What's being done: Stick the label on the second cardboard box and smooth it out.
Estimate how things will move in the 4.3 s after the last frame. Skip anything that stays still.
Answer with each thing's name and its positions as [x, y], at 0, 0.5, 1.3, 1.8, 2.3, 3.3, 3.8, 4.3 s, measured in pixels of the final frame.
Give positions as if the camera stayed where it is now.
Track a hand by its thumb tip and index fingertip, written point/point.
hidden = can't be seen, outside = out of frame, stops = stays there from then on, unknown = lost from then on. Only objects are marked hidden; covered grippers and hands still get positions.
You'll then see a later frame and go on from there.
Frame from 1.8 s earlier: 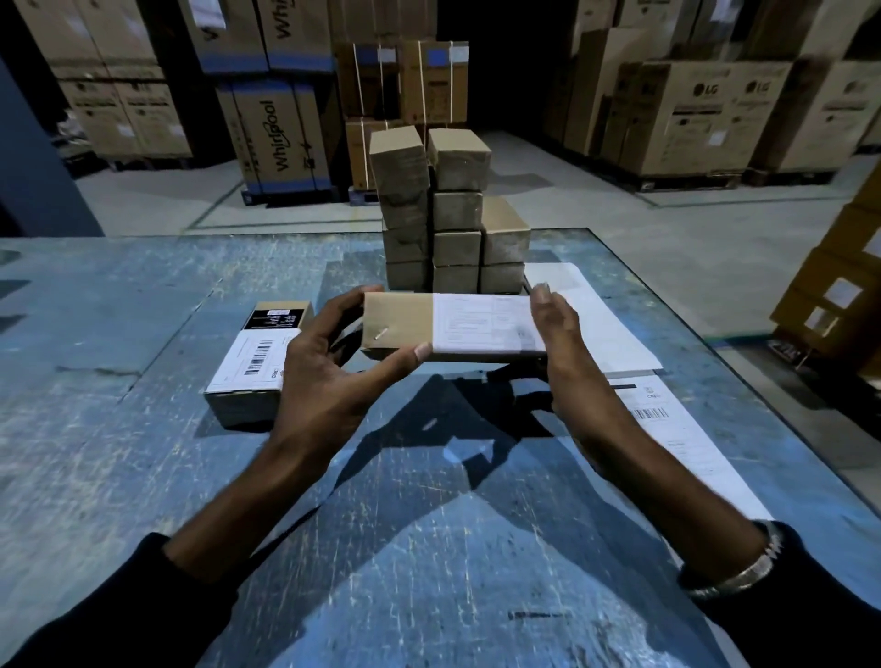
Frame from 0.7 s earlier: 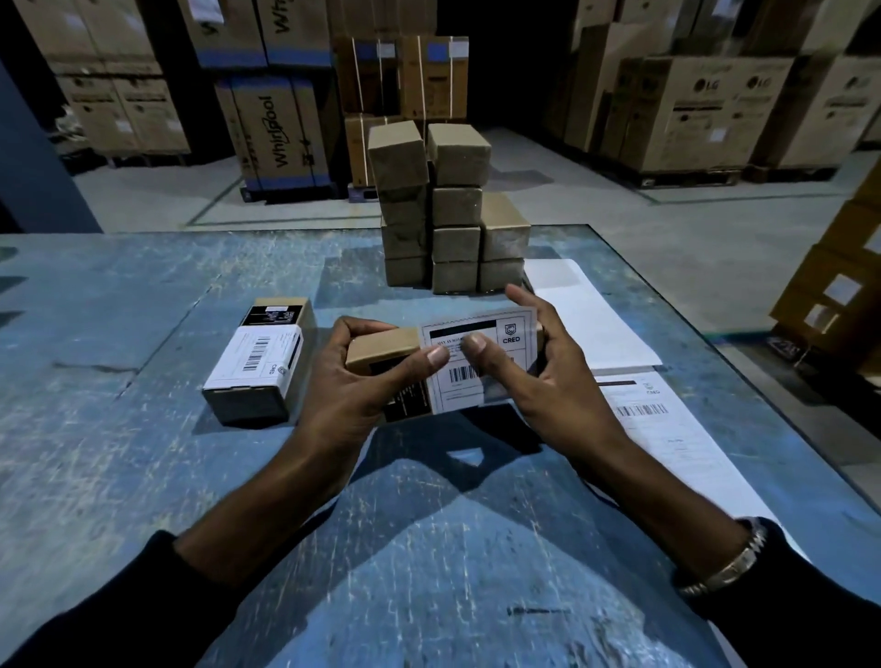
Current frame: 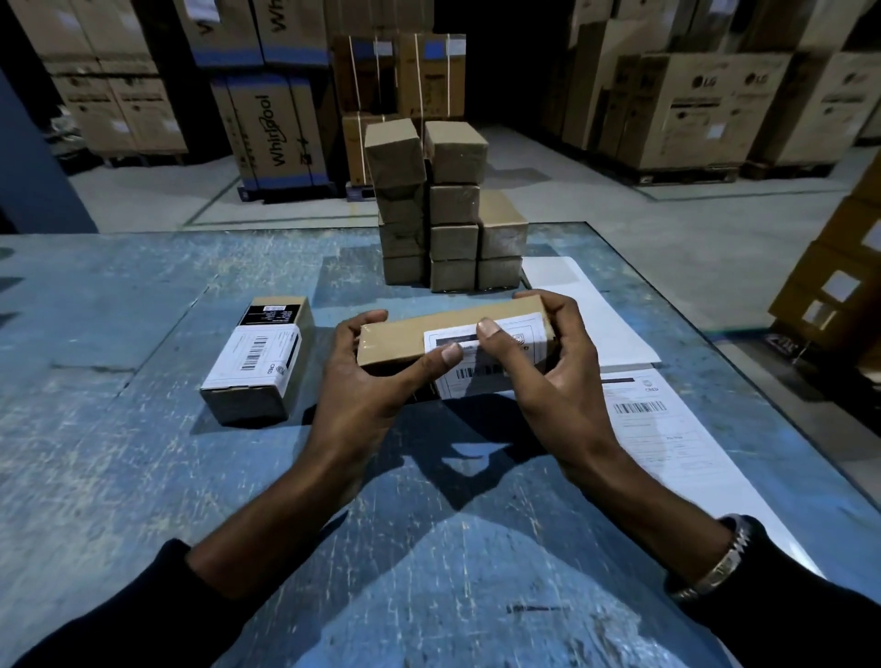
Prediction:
small cardboard box with white shipping label: [454, 350] [455, 347] [450, 358] [448, 370] [446, 375] [449, 395] [453, 389] [444, 396]
left hand: [459, 356]/[393, 309] [459, 357]/[408, 330] [448, 355]/[408, 341] [424, 339]/[413, 350] [422, 338]/[410, 353] [418, 318]/[407, 382] [403, 319]/[404, 370] [445, 395]/[410, 358]
right hand: [489, 325]/[514, 304] [477, 341]/[520, 300] [467, 341]/[499, 319] [533, 304]/[497, 329] [531, 310]/[510, 348] [461, 363]/[453, 341] [537, 347]/[531, 331] [457, 426]/[441, 349]

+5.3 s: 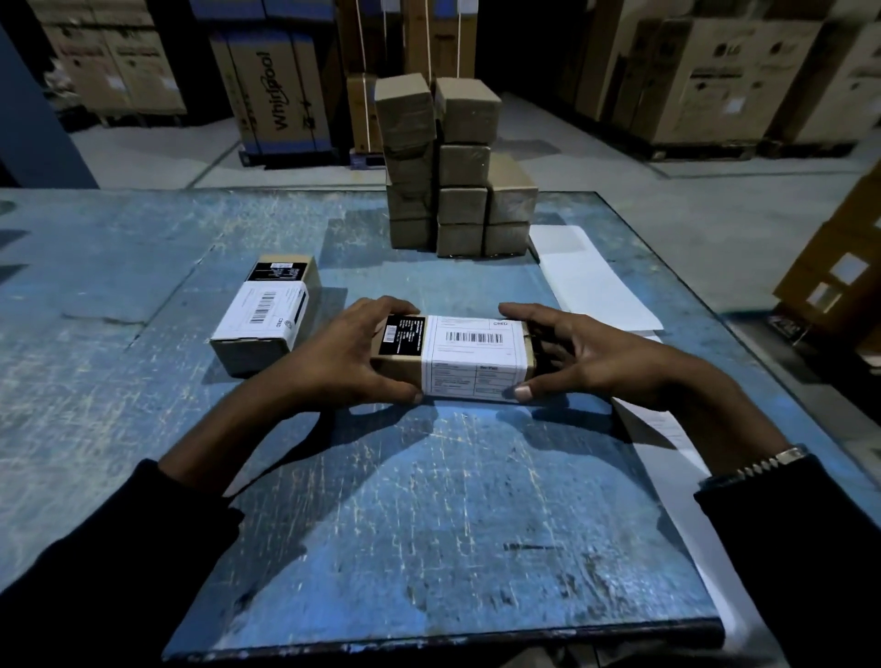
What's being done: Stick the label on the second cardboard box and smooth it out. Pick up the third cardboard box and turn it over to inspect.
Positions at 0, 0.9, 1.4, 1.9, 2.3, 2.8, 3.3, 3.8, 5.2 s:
small cardboard box with white shipping label: [454, 355] [450, 357] [469, 349] [418, 318] [331, 311] [253, 305] [246, 304] stops
small cardboard box with black sticker: [511, 189] [511, 189] [511, 189] [511, 189] [511, 189] [511, 189] [511, 189] [511, 189] [527, 229]
left hand: [419, 399]/[420, 314] [420, 402]/[414, 305] [427, 322]/[420, 324] [412, 321]/[380, 292] [282, 309]/[266, 292] [190, 297]/[189, 276] [179, 293]/[178, 273] [405, 313]/[392, 295] [400, 311]/[398, 310]
right hand: [525, 405]/[498, 310] [527, 297]/[501, 325] [498, 329]/[490, 341] [435, 323]/[433, 310] [343, 317]/[349, 295] [246, 308]/[283, 290] [272, 303]/[287, 290] [466, 235]/[466, 232] [560, 220]/[577, 254]

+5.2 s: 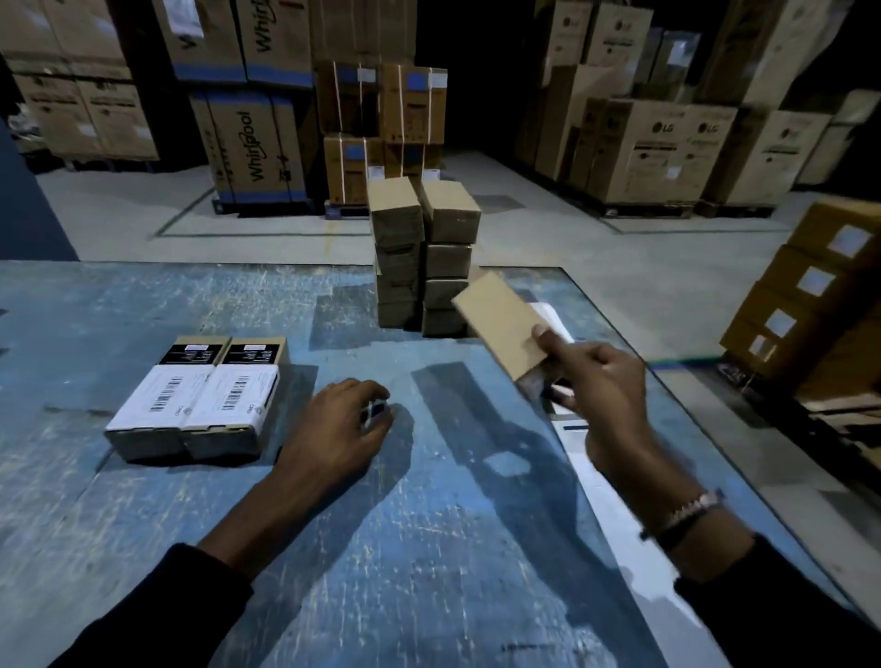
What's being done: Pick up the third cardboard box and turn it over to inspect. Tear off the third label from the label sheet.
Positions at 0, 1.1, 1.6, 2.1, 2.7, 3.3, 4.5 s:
small cardboard box with black sticker: [509, 331] [444, 468] [439, 506] [416, 496] stops
white barcode shipping label: [582, 452] [582, 452] [582, 452] [582, 452] [582, 452] [582, 452] [667, 583]
long white label backing sheet: [571, 420] [571, 420] [571, 420] [571, 420] [571, 420] [613, 482] [615, 483]
left hand: [394, 402]/[391, 399] [408, 414]/[379, 420] [412, 510]/[411, 476] [594, 534]/[583, 514] outside outside outside
right hand: [538, 329]/[553, 354] [448, 543]/[465, 466] [505, 538]/[488, 464] [645, 560]/[630, 520] outside/[677, 628] outside/[696, 652] outside

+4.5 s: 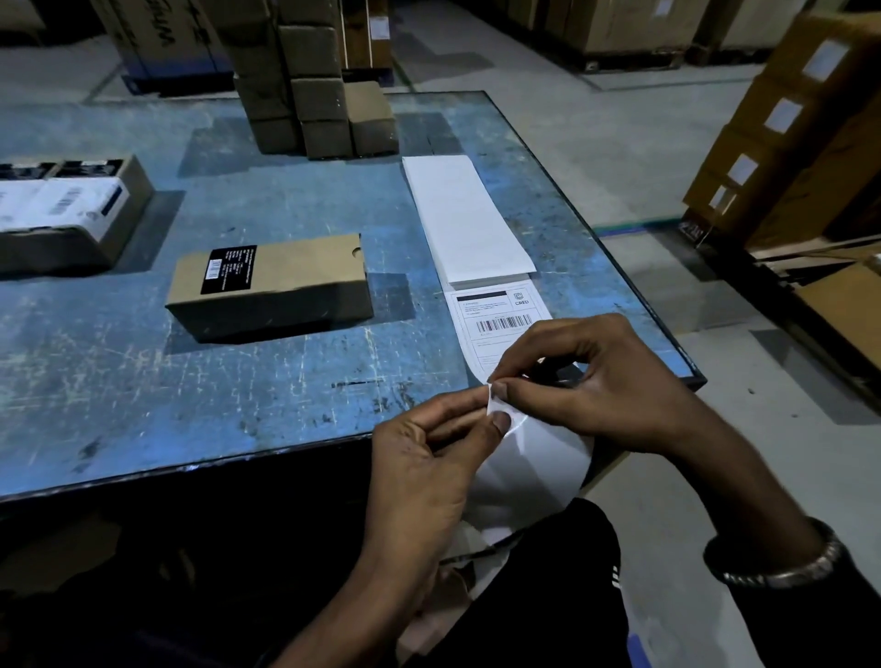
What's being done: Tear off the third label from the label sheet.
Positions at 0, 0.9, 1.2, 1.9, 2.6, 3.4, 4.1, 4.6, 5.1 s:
white barcode shipping label: [508, 340] [499, 336] [503, 336] [540, 301] [555, 265] [562, 270] [607, 195] [446, 164] [355, 210]
long white label backing sheet: [493, 281] [494, 279] [491, 282] [492, 290] [498, 296] [511, 309] [512, 295] [507, 290] [507, 290]
left hand: [505, 419]/[495, 390] [526, 414]/[500, 379] [507, 404]/[494, 378] [524, 372]/[491, 378] [536, 369]/[506, 327] [508, 325]/[476, 259] [514, 327]/[477, 259] [374, 125]/[418, 207] [281, 140]/[300, 151]
right hand: [507, 386]/[503, 385] [527, 313]/[531, 323] [524, 323]/[520, 329] [561, 238]/[561, 254] [601, 201]/[592, 208] [605, 208]/[599, 219] [681, 125]/[667, 134] [486, 93]/[489, 99] [315, 231]/[337, 172]

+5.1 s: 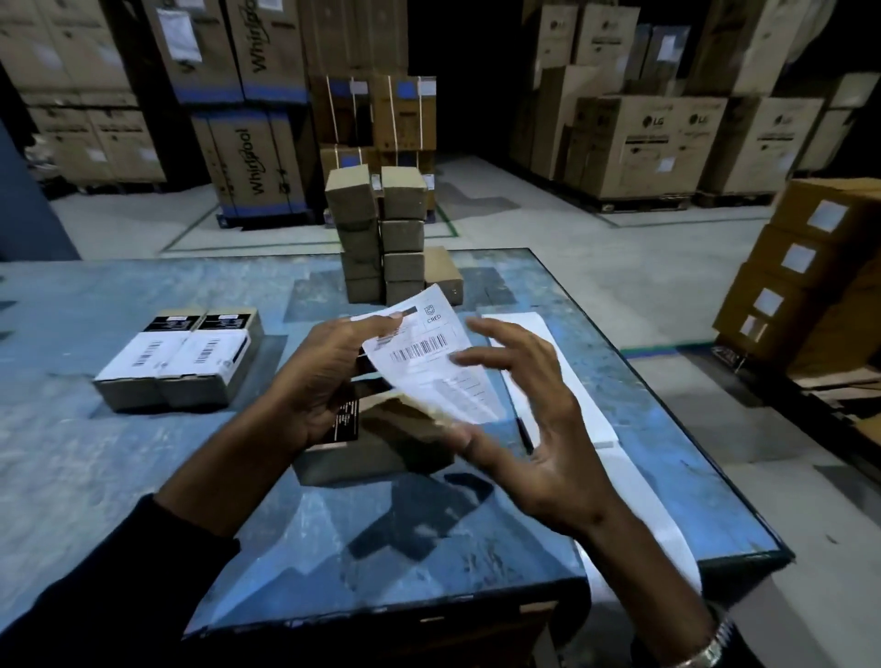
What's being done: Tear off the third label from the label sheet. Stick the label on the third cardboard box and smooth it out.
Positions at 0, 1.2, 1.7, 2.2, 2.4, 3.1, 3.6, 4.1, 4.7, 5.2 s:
white barcode shipping label: [431, 358] [408, 405] [407, 421] [405, 424] [407, 424] [408, 425] [409, 428] [406, 432] [414, 433] [392, 426]
left hand: [398, 324]/[407, 328] [387, 355]/[392, 375] [386, 373]/[391, 390] [383, 379]/[391, 391] [383, 380]/[393, 392] [387, 379]/[396, 398] [389, 380]/[397, 400] [395, 380]/[394, 407] [395, 382]/[391, 399] [372, 391]/[378, 381]
right hand: [448, 420]/[457, 365] [442, 456]/[463, 422] [448, 470]/[467, 439] [441, 470]/[461, 449] [441, 470]/[461, 451] [441, 469]/[462, 452] [441, 474]/[461, 460] [437, 477]/[452, 471] [477, 391]/[498, 411] [373, 431]/[370, 405]

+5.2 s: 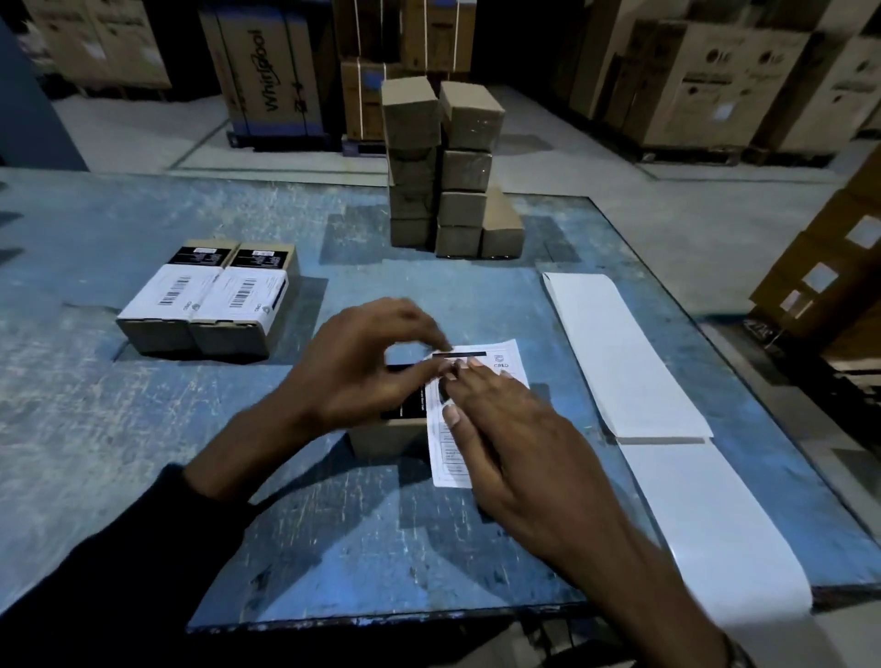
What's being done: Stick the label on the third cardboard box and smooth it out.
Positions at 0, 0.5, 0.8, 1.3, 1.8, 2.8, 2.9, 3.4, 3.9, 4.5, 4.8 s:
white barcode shipping label: [468, 406] [460, 405] [463, 402] [471, 408] [475, 377] [477, 379] [457, 393] [455, 390] [473, 410] [463, 407] [472, 410]
left hand: [446, 363]/[449, 349] [412, 409]/[430, 384] [411, 402]/[429, 382] [421, 410]/[421, 390] [398, 414]/[414, 395] stops
right hand: [452, 413]/[441, 378] [457, 413]/[457, 352] [473, 381]/[497, 313] [484, 412]/[509, 347] [413, 415]/[429, 351] [420, 412]/[428, 354] [444, 407]/[455, 350] [432, 391]/[454, 319] [495, 397]/[519, 336] [458, 415]/[482, 345] [503, 387]/[545, 323]

